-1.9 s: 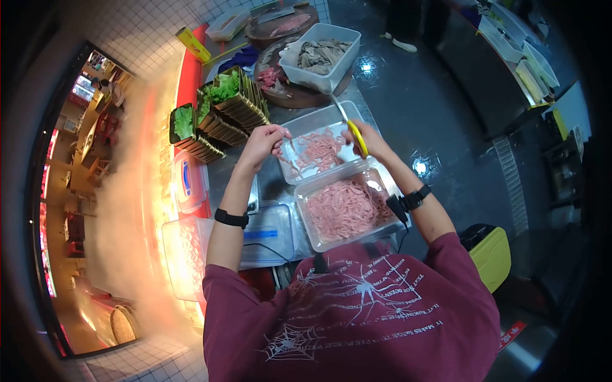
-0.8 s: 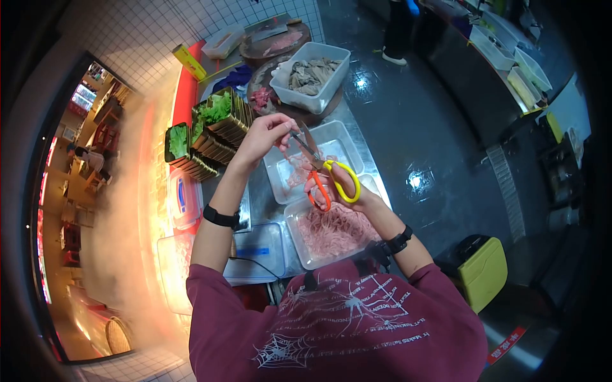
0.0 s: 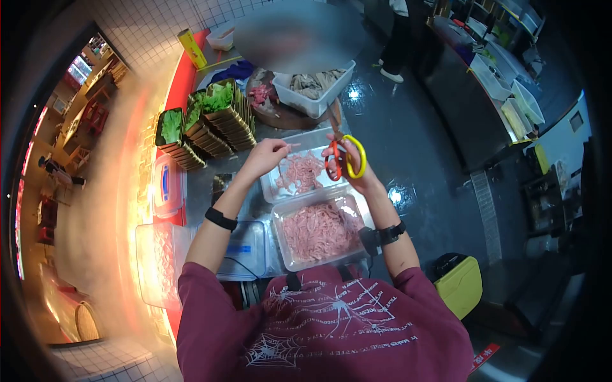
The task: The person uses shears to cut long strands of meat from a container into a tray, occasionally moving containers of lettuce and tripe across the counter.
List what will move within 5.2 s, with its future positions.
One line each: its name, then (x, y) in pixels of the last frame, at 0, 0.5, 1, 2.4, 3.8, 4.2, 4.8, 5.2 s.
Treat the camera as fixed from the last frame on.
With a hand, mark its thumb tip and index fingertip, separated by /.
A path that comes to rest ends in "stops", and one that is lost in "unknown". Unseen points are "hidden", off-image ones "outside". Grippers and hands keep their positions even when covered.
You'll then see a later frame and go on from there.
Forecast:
shears with yellow and orange handles: (338, 139) (358, 174) (341, 183) (337, 113) (359, 77) (337, 125) (325, 185) (310, 159)
long pink meat strand: hidden hidden (316, 208) (286, 137) (320, 122) (266, 186) (286, 171) (289, 178)
left hand: (288, 149)/(288, 151) (315, 226)/(312, 224) (310, 208)/(307, 210) (212, 121)/(219, 115) (282, 170)/(286, 179) (262, 143)/(262, 155) (290, 137)/(286, 149) (294, 148)/(288, 156)
right hand: (347, 140)/(330, 138) (363, 180)/(350, 173) (338, 194)/(333, 181) (325, 141)/(319, 121) (343, 77)/(341, 66) (330, 136)/(331, 128) (335, 186)/(317, 203) (310, 162)/(294, 165)

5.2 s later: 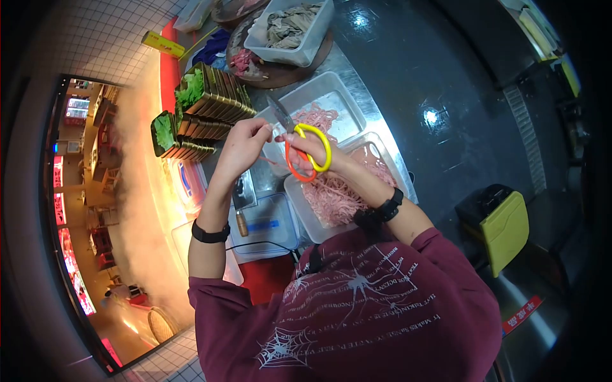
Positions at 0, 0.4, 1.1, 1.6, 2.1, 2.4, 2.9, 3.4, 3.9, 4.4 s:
shears with yellow and orange handles: (294, 132) (296, 113) (278, 86) (323, 66) (370, 13) (382, 16) (373, 30) (339, 93) (361, 126) (336, 144)
long pink meat strand: (274, 162) (268, 137) (289, 161) (316, 146) (292, 127) (281, 120) (288, 135) (245, 138) (260, 135) (257, 111)
left hand: (269, 126)/(268, 137) (255, 107)/(265, 112) (249, 120)/(263, 111) (322, 184)/(329, 186) (266, 181)/(279, 179) (229, 183)/(241, 172) (233, 170)/(242, 174) (228, 147)/(238, 145) (243, 134)/(249, 136) (237, 102)/(244, 104)
right hand: (291, 138)/(279, 144) (286, 133)/(282, 115) (262, 112)/(264, 93) (305, 89)/(305, 70) (340, 26)/(340, 7) (355, 23)/(353, 4) (355, 45)/(355, 30) (335, 101)/(339, 91) (373, 133)/(366, 121) (348, 163)/(331, 146)

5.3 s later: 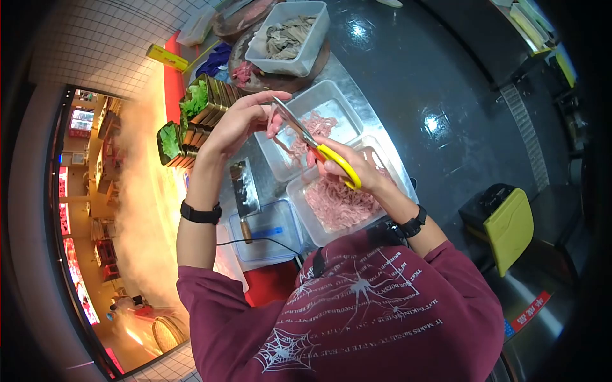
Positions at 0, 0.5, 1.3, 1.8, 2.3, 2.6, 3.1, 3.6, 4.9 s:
shears with yellow and orange handles: (315, 145) (281, 88) (287, 69) (310, 77) (271, 84) (311, 83) (351, 105) (369, 134) (290, 143)
long pink meat strand: (275, 136) (265, 127) (283, 140) (259, 126) (243, 100) (238, 101) (262, 122) hidden hidden
left hand: (271, 113)/(290, 100) (263, 80)/(271, 89) (279, 114)/(283, 108) (236, 73)/(252, 80) (205, 70)/(222, 78) (177, 92)/(192, 96) (196, 109)/(208, 109) (313, 176)/(312, 165) (280, 154)/(289, 162)
right hand: (324, 165)/(306, 140) (299, 97)/(289, 111) (301, 75)/(283, 76) (307, 100)/(307, 75) (260, 106)/(265, 88) (295, 104)/(298, 88) (344, 117)/(345, 102) (370, 145)/(372, 127) (303, 165)/(295, 140)

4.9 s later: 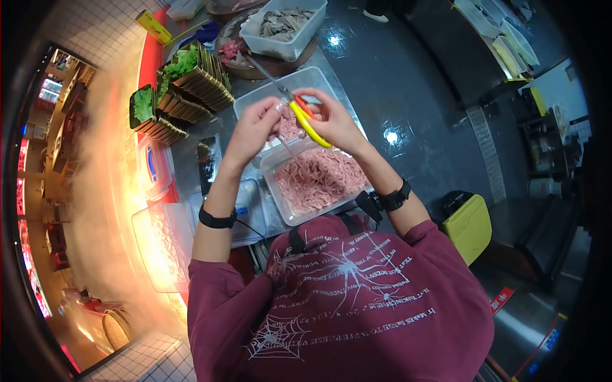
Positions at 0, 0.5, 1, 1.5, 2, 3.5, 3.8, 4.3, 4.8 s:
shears with yellow and orange handles: (291, 99) (307, 26) (322, 37) (332, 36) (311, 66) (281, 94) (281, 91) (282, 93) (292, 81)
long pink meat strand: (284, 140) (266, 74) (268, 87) (266, 86) (234, 87) (258, 44) (259, 42) (260, 46) (261, 49)
left hand: (282, 106)/(287, 117) (239, 94)/(243, 105) (227, 116)/(230, 123) (200, 126)/(204, 129) (151, 85)/(163, 85) (221, 4)/(235, 15) (222, 5)/(238, 16) unknown
right hand: (302, 122)/(295, 98) (299, 48)/(307, 23) (315, 51)/(324, 33) (327, 49)/(333, 35) (310, 78)/(310, 67) (297, 94)/(270, 100) (295, 94)/(271, 98) (293, 99)/(276, 100) (303, 84)/(285, 88)

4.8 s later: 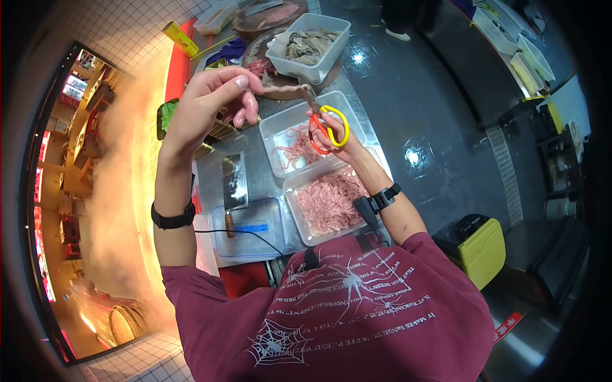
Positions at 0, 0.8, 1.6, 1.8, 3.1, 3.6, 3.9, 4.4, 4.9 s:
shears with yellow and orange handles: (317, 110) (323, 105) (310, 104) (311, 102) (306, 117) (328, 102) (352, 117) (342, 133) (323, 127)
long pink meat strand: (288, 89) (291, 115) (294, 111) (297, 104) (303, 128) hidden hidden hidden hidden
pink meat strand: hidden hidden hidden hidden hidden hidden hidden (329, 181) (307, 166)
left hand: (246, 76)/(258, 91) (249, 145)/(257, 158) (298, 103)/(294, 97) (296, 98)/(290, 95) (297, 114)/(298, 114) (300, 133)/(295, 128) (330, 192)/(328, 186) (326, 183)/(326, 184) (312, 144)/(317, 151)
right hand: (327, 114)/(309, 116) (334, 108)/(317, 110) (320, 103)/(311, 111) (321, 105)/(311, 110) (311, 125)/(307, 122) (335, 108)/(324, 108) (359, 120)/(346, 120) (347, 139)/(338, 139) (319, 147)/(318, 129)

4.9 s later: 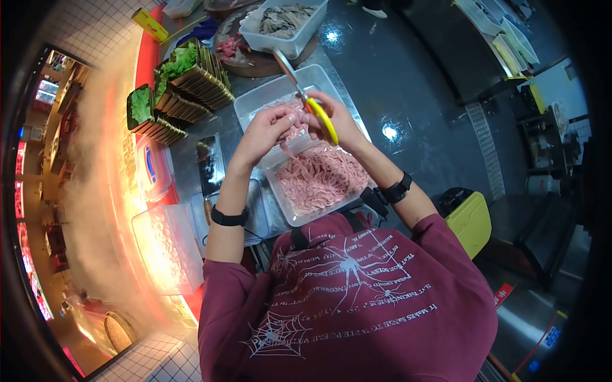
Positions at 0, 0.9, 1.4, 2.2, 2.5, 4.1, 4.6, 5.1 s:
shears with yellow and orange handles: (305, 98) (328, 34) (322, 65) (314, 106) (318, 130) hidden hidden hidden
pink meat strand: (289, 141) (279, 88) (285, 105) hidden hidden hidden hidden hidden
very long pink meat strand: hidden hidden hidden hidden (305, 184) hidden hidden (234, 3)
left hand: (294, 117)/(299, 125) (269, 99)/(272, 105) (266, 118)/(266, 113) (311, 176)/(308, 176) (306, 180)/(306, 180) unknown
right hand: (301, 119)/(299, 101) (310, 52)/(317, 34) (324, 74)/(325, 61) (317, 118)/(317, 102) (320, 145)/(320, 129) unknown

